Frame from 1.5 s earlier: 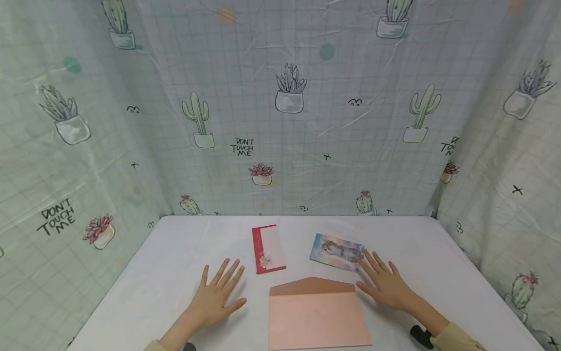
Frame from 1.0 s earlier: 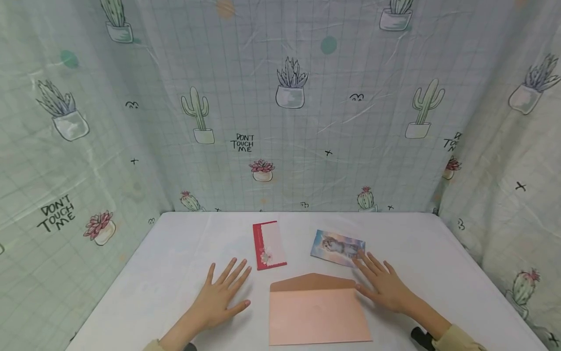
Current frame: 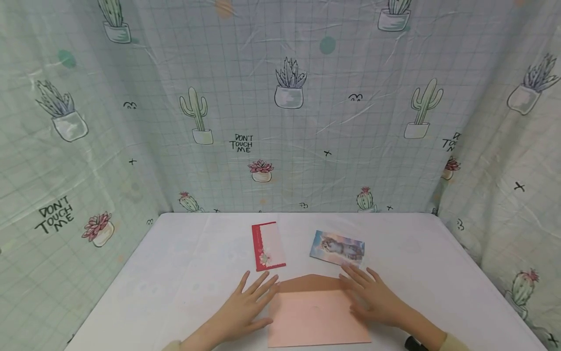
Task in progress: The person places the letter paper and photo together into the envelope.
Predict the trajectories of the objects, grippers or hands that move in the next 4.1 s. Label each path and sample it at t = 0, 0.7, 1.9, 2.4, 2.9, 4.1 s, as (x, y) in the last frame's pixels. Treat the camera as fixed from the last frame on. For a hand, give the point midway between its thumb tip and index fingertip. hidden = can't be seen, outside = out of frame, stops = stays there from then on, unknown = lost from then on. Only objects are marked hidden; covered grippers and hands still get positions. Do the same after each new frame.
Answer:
left hand: (274, 304) (279, 319) (275, 325) stops
right hand: (343, 293) (338, 307) (336, 307) (336, 306) (336, 306) (354, 249)

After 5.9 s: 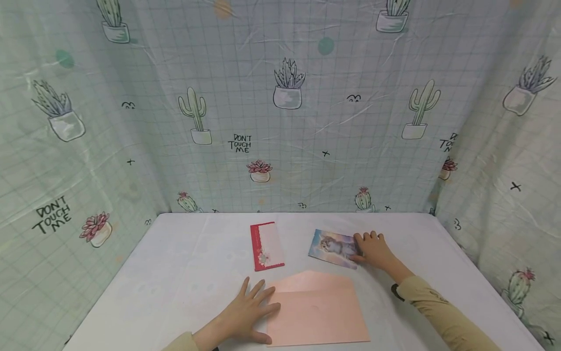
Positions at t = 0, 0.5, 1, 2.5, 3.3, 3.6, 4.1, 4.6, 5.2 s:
kitten photo: (336, 249) (337, 249) (336, 247) (340, 249) (349, 256) (351, 258) (349, 265) (343, 268) (334, 273)
right hand: (353, 250) (355, 243) (357, 240) (365, 243) (371, 240) (373, 240) (369, 245) (361, 246) (350, 250)

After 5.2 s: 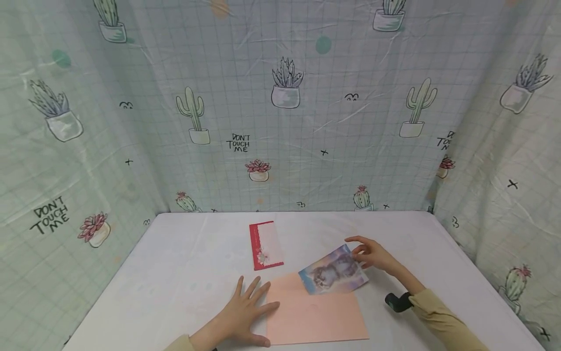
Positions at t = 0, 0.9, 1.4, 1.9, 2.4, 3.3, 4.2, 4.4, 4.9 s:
kitten photo: (333, 272) (322, 278) (316, 281) (313, 283) (315, 284) (315, 288) stops
right hand: (349, 249) (335, 258) (330, 260) (330, 266) (333, 269) (335, 279) (336, 286) stops

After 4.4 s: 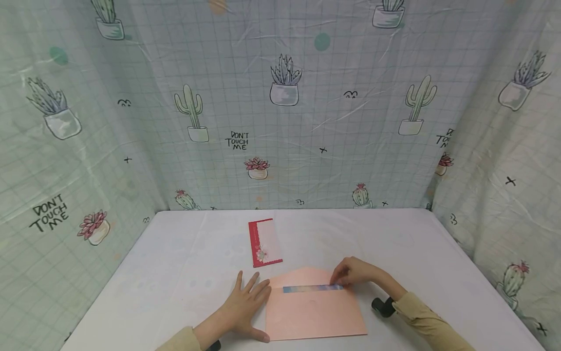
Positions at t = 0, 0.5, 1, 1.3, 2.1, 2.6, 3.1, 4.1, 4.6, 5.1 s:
kitten photo: (313, 288) (313, 286) (307, 288) (298, 289) stops
right hand: (335, 285) (333, 286) (316, 292) (308, 295) (307, 301) (306, 286) (296, 259) (264, 229) (258, 230) (259, 232)

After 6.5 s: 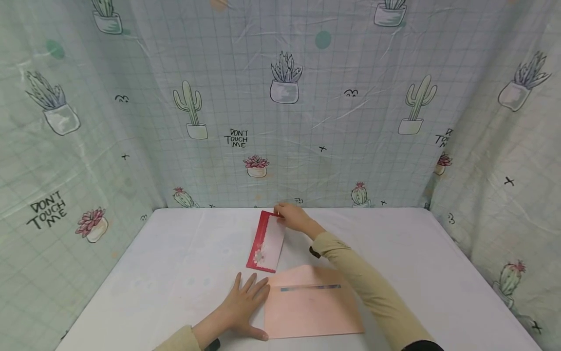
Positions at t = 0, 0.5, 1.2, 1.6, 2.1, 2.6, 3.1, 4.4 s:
red-bordered letter paper: (266, 241) (278, 240) (288, 242) (293, 244) (307, 247) (323, 251) (338, 252) (345, 265)
right hand: (274, 219) (291, 217) (310, 227) (317, 235) (332, 243) (350, 247) (367, 247) (370, 249)

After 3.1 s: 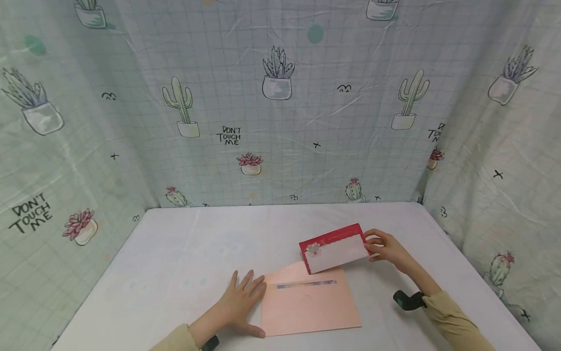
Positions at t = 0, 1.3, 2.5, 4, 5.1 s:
red-bordered letter paper: (334, 249) (341, 261) (323, 268) (311, 276) (313, 280)
right hand: (362, 242) (365, 245) (341, 252) (324, 264) (332, 277)

